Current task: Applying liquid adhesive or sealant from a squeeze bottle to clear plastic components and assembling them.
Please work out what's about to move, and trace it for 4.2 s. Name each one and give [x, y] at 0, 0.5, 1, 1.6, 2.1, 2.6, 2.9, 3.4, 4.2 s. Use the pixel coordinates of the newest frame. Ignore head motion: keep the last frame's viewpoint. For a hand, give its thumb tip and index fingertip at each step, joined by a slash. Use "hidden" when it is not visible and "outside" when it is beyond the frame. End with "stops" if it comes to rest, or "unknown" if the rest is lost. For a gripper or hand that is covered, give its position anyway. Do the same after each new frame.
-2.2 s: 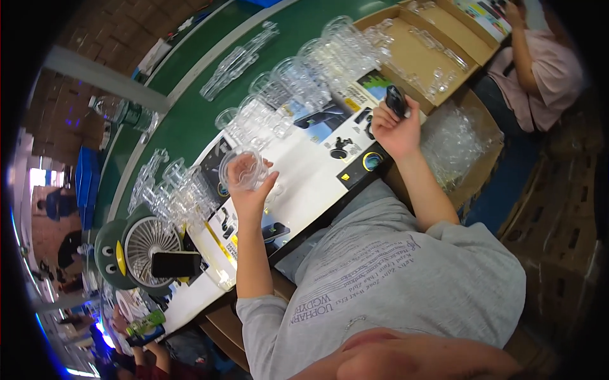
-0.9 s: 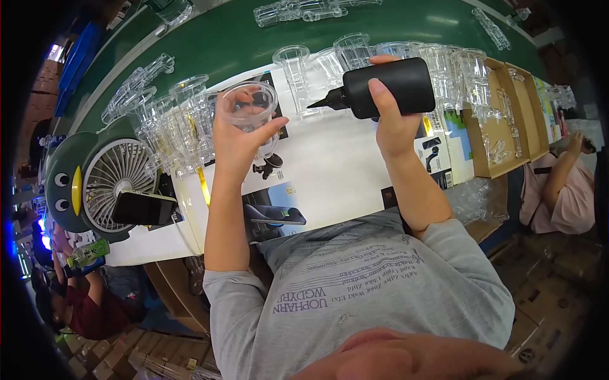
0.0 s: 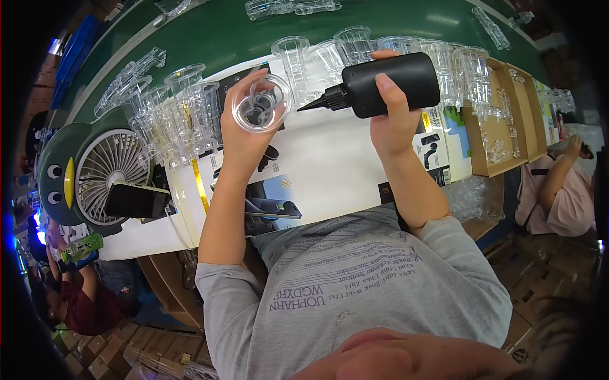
black squeeze bottle: [385, 85] [383, 84] [382, 83] [387, 81] [390, 79] [393, 78] stops
clear flanged plastic tube part: [261, 104] [267, 107] [268, 108] [269, 111] [273, 113] [273, 116] [273, 115] [270, 111] [273, 107]
left hand: [286, 108]/[265, 75] [284, 110]/[267, 79] [284, 109]/[268, 79] [286, 112]/[271, 82] [287, 114]/[275, 84] [292, 123]/[274, 91] [292, 126]/[275, 92] [285, 130]/[262, 92] [267, 116]/[262, 81]
right hand: [380, 81]/[380, 56] [381, 79]/[379, 58] [380, 78]/[376, 57] [383, 75]/[384, 53] [389, 72]/[388, 51] [392, 71]/[388, 49] [391, 69]/[387, 49] [391, 70]/[388, 50] [394, 65]/[390, 48]

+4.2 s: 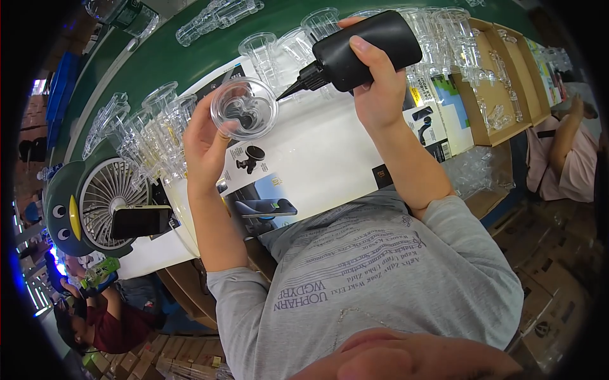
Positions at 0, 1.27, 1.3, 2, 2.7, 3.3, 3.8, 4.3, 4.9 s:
black squeeze bottle: [363, 52] [361, 55] [361, 55] [359, 57] [359, 59] [358, 62] [356, 65] [353, 70] [348, 78]
clear flanged plastic tube part: [245, 110] [249, 131] [249, 132] [252, 146] [255, 153] [261, 159] [269, 167] [276, 172] [285, 176]
left hand: [240, 121]/[229, 87] [233, 127]/[243, 102] [233, 128]/[244, 103] [238, 139]/[251, 117] [240, 144]/[253, 122] [246, 149]/[263, 127] [254, 157]/[273, 137] [262, 162]/[279, 144] [270, 162]/[291, 147]
right hand: [358, 42]/[351, 24] [358, 45]/[349, 26] [358, 45]/[349, 26] [358, 48]/[343, 28] [361, 51]/[343, 31] [358, 56]/[340, 34] [357, 59]/[336, 38] [353, 65]/[335, 42] [343, 78]/[324, 52]

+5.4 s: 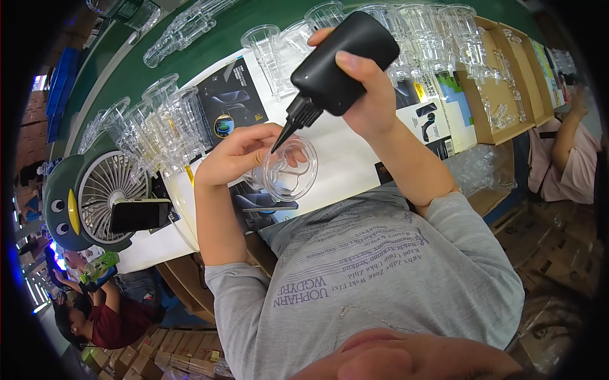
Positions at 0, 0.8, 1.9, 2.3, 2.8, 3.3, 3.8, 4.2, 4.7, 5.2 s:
black squeeze bottle: [343, 67] [215, 73] [219, 83] stops
clear flanged plastic tube part: [287, 168] [206, 244] [241, 151] [339, 123] hidden outside outside hidden [476, 99] [275, 46]
large clear plastic body with side tubes: hidden outside outside outside outside outside outside hidden [110, 55] [118, 173]
left hand: [275, 157]/[294, 140] [188, 235]/[220, 223] [218, 160]/[224, 115] [295, 134]/[283, 108] [327, 148]/[327, 145] [305, 136]/[326, 133] [311, 133]/[332, 134] [345, 90]/[353, 40] [62, 132]/[80, 71] unknown
right hand: [344, 57]/[314, 40] [228, 58]/[206, 80] [308, 149]/[268, 100] [331, 169]/[322, 119] unknown

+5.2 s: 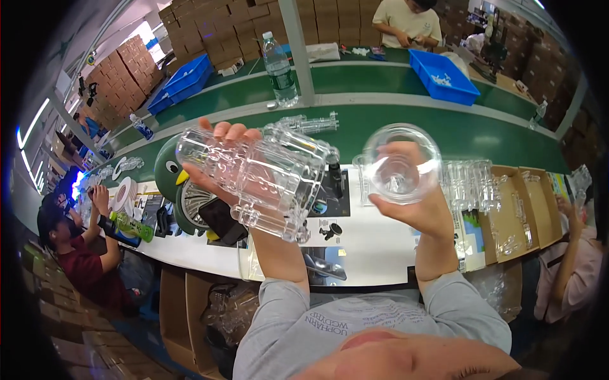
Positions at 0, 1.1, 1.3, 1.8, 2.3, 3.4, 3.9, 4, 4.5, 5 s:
clear flanged plastic tube part: [401, 166] [376, 192] [377, 192] [382, 192] [385, 192] [403, 224] [386, 251] [381, 246] [460, 166] [413, 181]
large clear plastic body with side tubes: [259, 179] [246, 188] [247, 191] [255, 193] [257, 195] [257, 259] [247, 284] [243, 291] [243, 225] [289, 204]
left hand: [181, 172]/[201, 121] [175, 198]/[188, 130] [171, 200]/[185, 128] [180, 202]/[197, 123] [180, 208]/[198, 122] [193, 259]/[184, 177] [204, 305]/[179, 242] [200, 327]/[168, 270] [207, 297]/[150, 217] [228, 277]/[191, 204]
right hand: [376, 201]/[384, 150] [351, 226]/[347, 202] [349, 225]/[348, 202] [351, 225]/[341, 202] [352, 228]/[340, 203] [338, 267]/[322, 228] [321, 264]/[312, 246] [328, 264]/[318, 248] [346, 207]/[349, 182] [341, 199]/[337, 165]

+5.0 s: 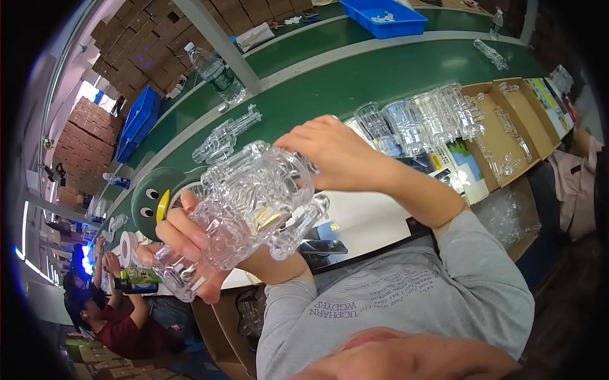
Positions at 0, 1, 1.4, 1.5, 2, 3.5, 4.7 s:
black squeeze bottle: [299, 153] [299, 153] [299, 153] [299, 153] [299, 153] [302, 159] [376, 66]
clear flanged plastic tube part: [303, 166] [374, 56] [372, 70] [370, 69] [340, 77] stops
large clear plastic body with side tubes: [238, 214] [335, 75] [340, 82] [339, 81] [304, 92] stops
clear flanged plastic tube part: [331, 140] [331, 140] [331, 140] [331, 140] [331, 140] [198, 161] [223, 140]
left hand: [207, 301]/[149, 253] [144, 237]/[132, 234] [146, 235]/[133, 230] [147, 234]/[134, 229] [159, 211]/[149, 198] [237, 159]/[168, 138] [255, 129]/[231, 112]
right hand: [302, 181]/[284, 149] [376, 67]/[369, 57] [387, 80]/[375, 65] [385, 77]/[376, 66] [326, 124]/[329, 116] [314, 154]/[290, 168] [366, 82]/[361, 52]

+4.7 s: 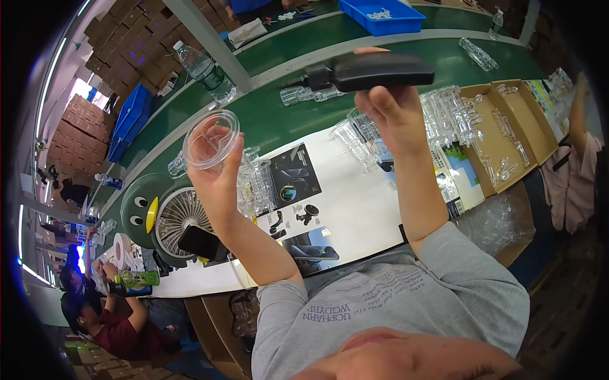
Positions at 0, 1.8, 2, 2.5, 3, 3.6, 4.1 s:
black squeeze bottle: [373, 72] [368, 74] [371, 69] [395, 70] [387, 84] [391, 107] [389, 108]
clear flanged plastic tube part: [212, 144] [227, 136] [229, 133] [228, 139] [254, 133] [246, 126] [239, 130]
left hand: [242, 138]/[217, 119] [258, 145]/[216, 113] [262, 141]/[225, 112] [256, 144]/[222, 123] [277, 143]/[250, 116] [271, 138]/[237, 101] [281, 131]/[231, 111]
right hand: [362, 90]/[357, 54] [376, 77]/[343, 73] [440, 83]/[362, 47] [427, 65]/[380, 52] [400, 88]/[378, 55] [382, 101]/[382, 70] [390, 98]/[386, 64]

